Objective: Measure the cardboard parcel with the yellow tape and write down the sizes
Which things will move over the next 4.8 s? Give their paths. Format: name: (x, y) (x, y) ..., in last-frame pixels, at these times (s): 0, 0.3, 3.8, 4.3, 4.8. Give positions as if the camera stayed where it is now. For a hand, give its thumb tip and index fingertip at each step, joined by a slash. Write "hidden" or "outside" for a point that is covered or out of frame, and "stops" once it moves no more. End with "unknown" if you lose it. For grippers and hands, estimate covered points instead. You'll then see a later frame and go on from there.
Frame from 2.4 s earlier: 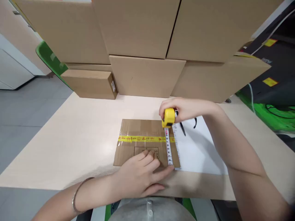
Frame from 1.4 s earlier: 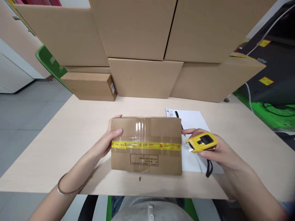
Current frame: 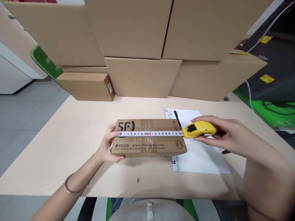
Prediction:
cardboard parcel with yellow tape stripe: (149, 138) (149, 138) (146, 145) stops
yellow tape measure: (200, 130) (187, 126) (150, 143) stops
black pen: (177, 118) (177, 118) (193, 123) (176, 119) (166, 120)
left hand: (125, 158)/(120, 133) (125, 159)/(119, 133) (122, 126)/(129, 121) (122, 126)/(128, 121) (119, 126)/(130, 127)
right hand: (197, 138)/(192, 127) (181, 136)/(181, 127) (174, 129)/(180, 129) (174, 126)/(185, 133) (150, 145)/(151, 130)

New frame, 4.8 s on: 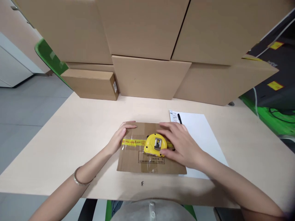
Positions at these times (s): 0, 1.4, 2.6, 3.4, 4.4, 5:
cardboard parcel with yellow tape stripe: (151, 148) (152, 147) (149, 148) (150, 147) (150, 143) (156, 144)
yellow tape measure: (156, 145) (193, 135) (181, 172) (169, 112) (198, 134) (143, 130)
left hand: (125, 128)/(135, 128) (126, 131)/(133, 128) (166, 190)/(164, 176) (170, 200)/(177, 175) unknown
right hand: (159, 150)/(158, 133) (189, 142)/(188, 135) (190, 176)/(177, 177) (172, 120)/(164, 113) (194, 140)/(193, 138) (141, 141)/(132, 126)

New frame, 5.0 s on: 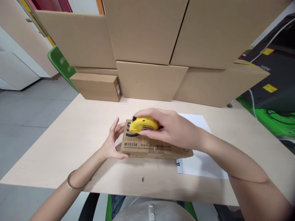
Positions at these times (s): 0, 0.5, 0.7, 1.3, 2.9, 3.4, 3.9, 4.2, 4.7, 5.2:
cardboard parcel with yellow tape stripe: (156, 141) (156, 140) (156, 139) (155, 140) (148, 143) stops
yellow tape measure: (144, 125) (168, 129) (203, 131) (150, 126) (155, 135) stops
black pen: (179, 124) (179, 124) (179, 124) hidden (195, 120) (199, 130) stops
left hand: (128, 159)/(117, 119) (128, 159)/(129, 129) (128, 158)/(129, 129) (127, 158)/(121, 124) (128, 120)/(134, 121) (128, 120)/(135, 120) unknown
right hand: (142, 133)/(134, 120) (170, 135)/(160, 125) (201, 137)/(193, 127) (150, 131)/(141, 123) (181, 126)/(184, 130) (179, 133)/(185, 133) stops

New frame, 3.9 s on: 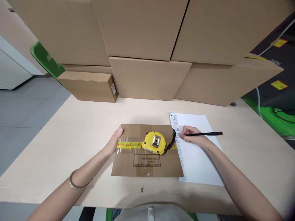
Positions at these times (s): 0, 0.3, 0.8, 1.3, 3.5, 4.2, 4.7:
yellow tape measure: (154, 143) (154, 143) (154, 143) (154, 143) (154, 143) (154, 143) (136, 140)
black pen: (203, 134) (203, 133) (202, 132) (202, 133) (181, 126) (178, 128) (178, 128)
right hand: (180, 137)/(187, 137) (179, 136)/(186, 137) (180, 136)/(186, 136) (179, 136)/(185, 136) (182, 131)/(188, 142) (173, 132)/(171, 126) (133, 149)/(131, 135)

